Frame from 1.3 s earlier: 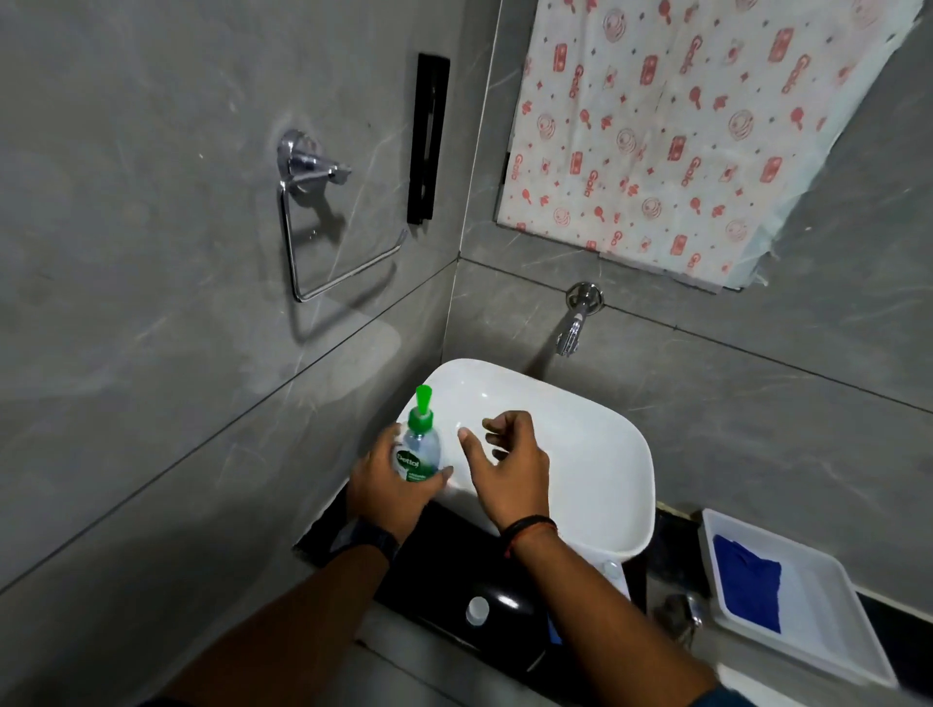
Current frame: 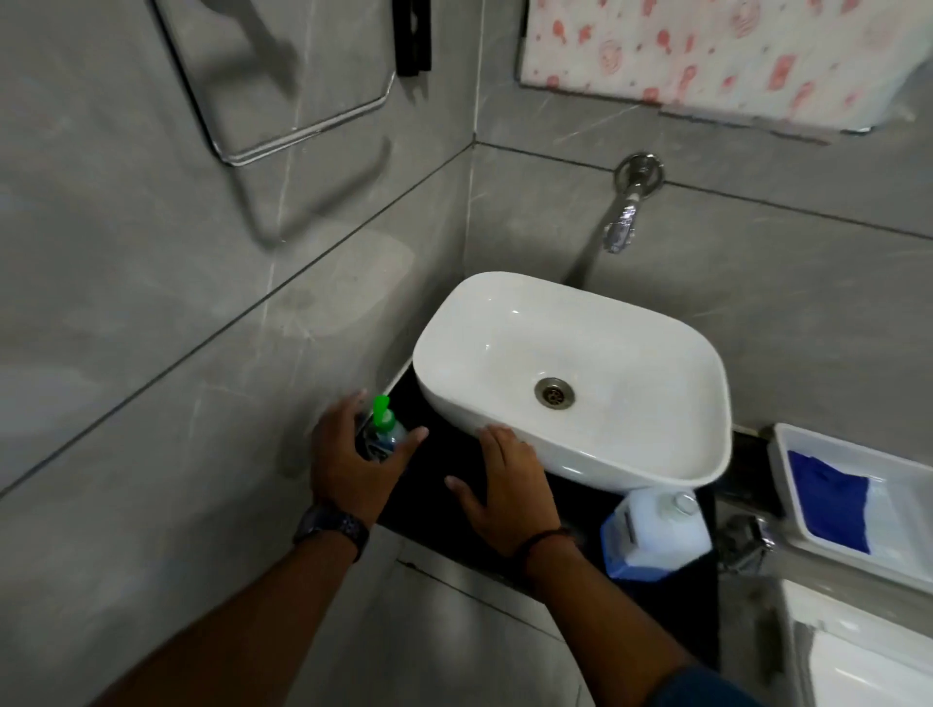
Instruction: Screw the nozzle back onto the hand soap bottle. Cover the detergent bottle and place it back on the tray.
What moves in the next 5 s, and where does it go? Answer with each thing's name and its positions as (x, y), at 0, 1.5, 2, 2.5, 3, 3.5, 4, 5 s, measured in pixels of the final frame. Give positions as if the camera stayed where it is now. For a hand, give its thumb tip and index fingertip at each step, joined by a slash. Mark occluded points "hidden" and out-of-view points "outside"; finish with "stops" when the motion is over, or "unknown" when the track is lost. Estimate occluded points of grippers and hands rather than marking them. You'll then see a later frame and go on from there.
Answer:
translucent detergent bottle with blue liquid: (653, 535) (674, 549) (721, 555) (722, 540) (731, 539) (745, 542) (750, 530) outside
small white bottle cap: hidden (646, 485) (706, 487) (787, 489) (806, 495) (830, 496) (828, 473) outside
left hand: (421, 431)/(368, 396) (650, 498)/(632, 467) (747, 519)/(744, 484) (766, 516)/(745, 434) (790, 524)/(762, 463) (798, 513)/(751, 442) (797, 490)/(751, 446) outside/(923, 392)
right hand: (450, 475)/(478, 430) (639, 565)/(683, 513) (671, 561)/(718, 492) (680, 556)/(724, 488) (684, 551)/(730, 486) (695, 549)/(745, 483) (700, 538)/(753, 477) outside

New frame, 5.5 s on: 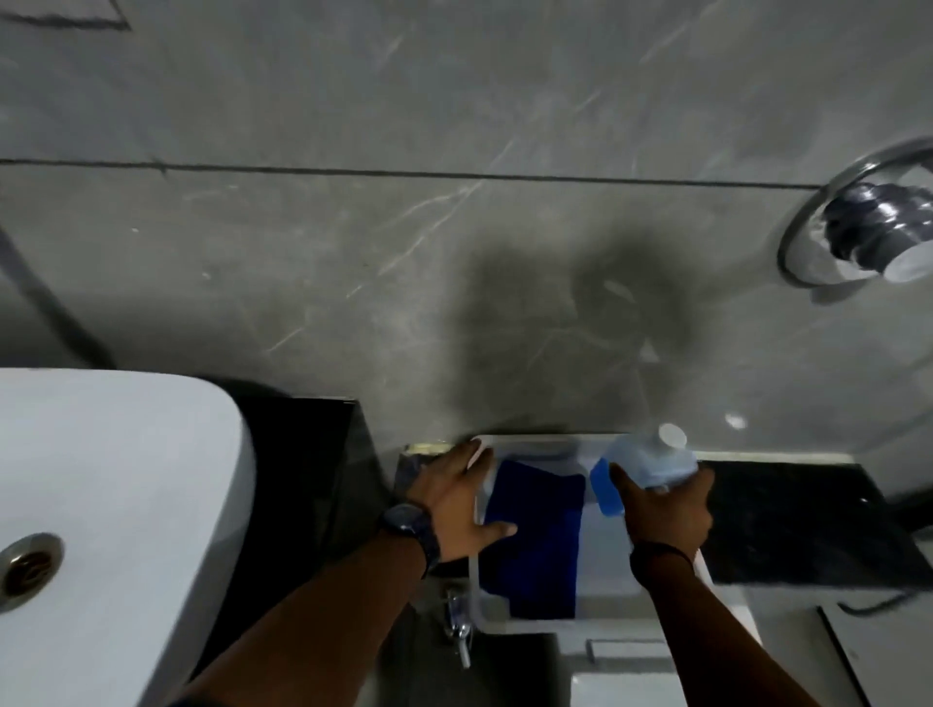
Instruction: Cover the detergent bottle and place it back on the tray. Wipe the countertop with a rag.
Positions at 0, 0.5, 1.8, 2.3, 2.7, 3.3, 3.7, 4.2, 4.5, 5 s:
blue rag: (535, 536) (535, 536) outside outside outside outside outside outside outside outside
left hand: (515, 524)/(487, 437) (515, 532)/(487, 446) outside outside outside outside outside outside outside outside
right hand: (612, 465)/(674, 466) (599, 480)/(650, 499) outside outside outside outside outside outside outside outside

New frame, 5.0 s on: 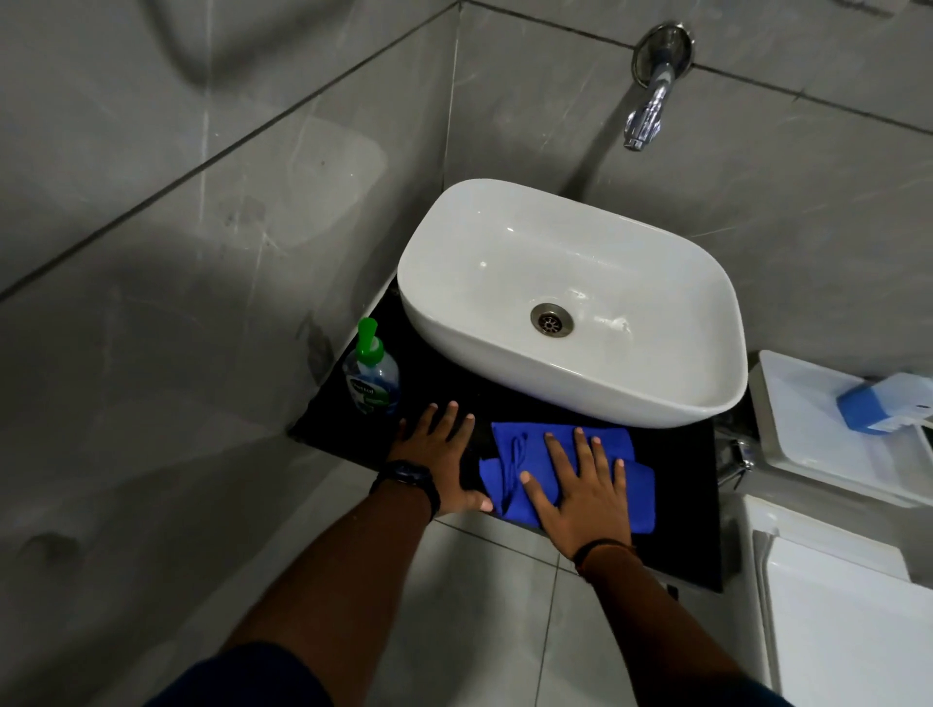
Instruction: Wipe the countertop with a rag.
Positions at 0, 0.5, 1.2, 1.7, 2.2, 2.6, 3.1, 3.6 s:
blue rag: (569, 477) (595, 473) (575, 479) (576, 489) (591, 478) (808, 489) (886, 364) (807, 418)
left hand: (489, 503)/(470, 411) (491, 504)/(470, 411) (491, 504)/(470, 412) (493, 503)/(469, 413) (494, 504)/(470, 414) (757, 496)/(721, 442) (848, 427)/(809, 394) (809, 451)/(788, 393)
right hand: (536, 477)/(562, 437) (552, 461)/(586, 432) (535, 478)/(562, 438) (525, 543)/(545, 473) (583, 480)/(582, 483) (874, 444)/(894, 486) (901, 371)/(898, 366) (811, 464)/(796, 428)

